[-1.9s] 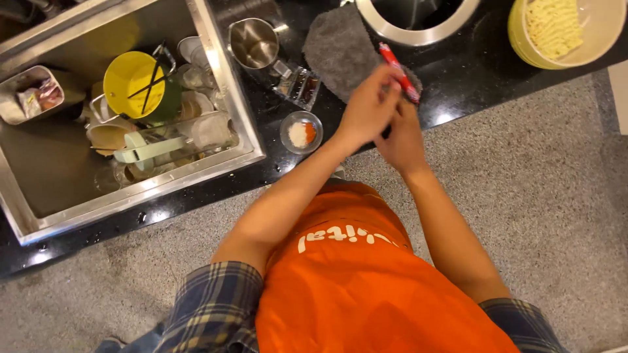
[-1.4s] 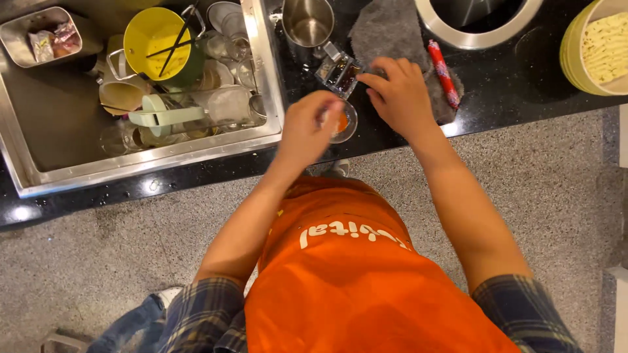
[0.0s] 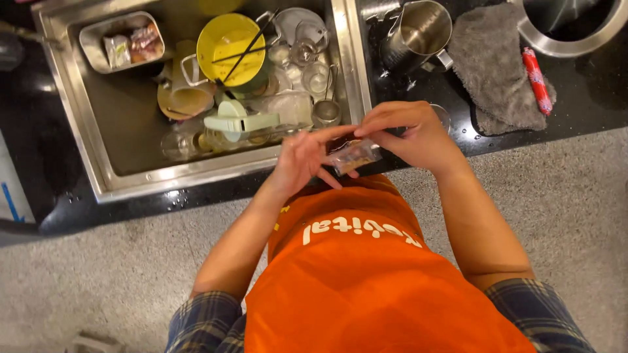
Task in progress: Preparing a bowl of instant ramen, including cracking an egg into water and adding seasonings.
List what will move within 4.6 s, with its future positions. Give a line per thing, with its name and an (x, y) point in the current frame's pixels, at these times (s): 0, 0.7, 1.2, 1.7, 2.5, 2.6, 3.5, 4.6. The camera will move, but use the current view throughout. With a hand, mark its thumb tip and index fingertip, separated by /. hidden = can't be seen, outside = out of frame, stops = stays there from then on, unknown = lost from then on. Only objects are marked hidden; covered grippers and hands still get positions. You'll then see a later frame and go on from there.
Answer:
clear sachet of dark sauce and seasoning: (351, 154) (351, 160) (284, 170) (240, 157) (241, 145) (242, 151) (247, 156) (177, 166)
left hand: (326, 137)/(354, 127) (349, 164)/(347, 151) (259, 169)/(268, 165) (204, 179)/(210, 159) (193, 159)/(203, 148) (197, 160)/(207, 149) (222, 166)/(219, 154) (154, 180)/(149, 178)
right hand: (369, 135)/(361, 130) (362, 156)/(356, 150) (270, 190)/(264, 184) (221, 168)/(211, 161) (228, 151)/(225, 151) (226, 155)/(227, 155) (225, 163)/(222, 156) (266, 139)/(268, 117)

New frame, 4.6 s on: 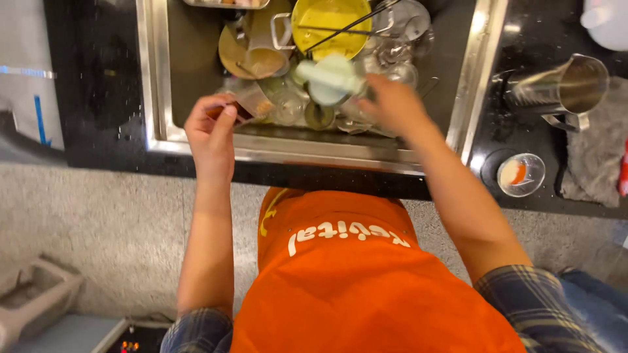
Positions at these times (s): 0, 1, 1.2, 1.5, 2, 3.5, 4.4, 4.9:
clear sachet of dark sauce and seasoning: (247, 104) (172, 92) (173, 99) (169, 95) (201, 97) (226, 105) (245, 111) (250, 104)
clear pitcher with pale green lid: (341, 90) (490, 42) (489, 44) (493, 53) (488, 57) (264, 52) (259, 61) (259, 61)
left hand: (233, 111)/(228, 106) (173, 109)/(164, 105) (170, 112)/(161, 109) (163, 111)/(155, 108) (191, 114)/(182, 105) (217, 115)/(210, 111) (237, 119)/(231, 115) (245, 116)/(240, 114)
right hand: (356, 105)/(364, 81) (580, 66)/(566, 72) (569, 68)/(558, 77) (578, 86)/(564, 85) (579, 105)/(571, 96) (315, 72)/(312, 50) (362, 86)/(383, 71) (365, 60)/(367, 79)

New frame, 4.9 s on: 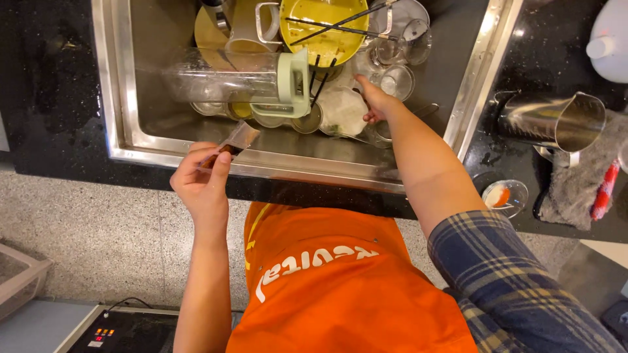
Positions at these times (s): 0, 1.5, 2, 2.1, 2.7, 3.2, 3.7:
clear sachet of dark sauce and seasoning: (235, 142) (256, 132) (253, 135) (252, 133) (261, 133) (256, 125) (248, 125)
black-handled kitchen scissors: hidden (365, 89) (370, 97) (370, 98) (363, 95) (407, 74) outside
small white scalloped dish: (341, 111) (339, 132) (340, 140) (344, 141) (345, 151) stops
left hand: (229, 155)/(223, 153) (247, 144)/(243, 141) (240, 144)/(236, 139) (239, 143)/(235, 139) (246, 142)/(243, 138) (243, 131)/(240, 126) (233, 131)/(230, 125)
right hand: (355, 80)/(356, 97) (361, 115)/(362, 107) (368, 115)/(370, 104) (370, 121)/(375, 107) (358, 106)/(367, 96) (425, 55)/(424, 57) outside

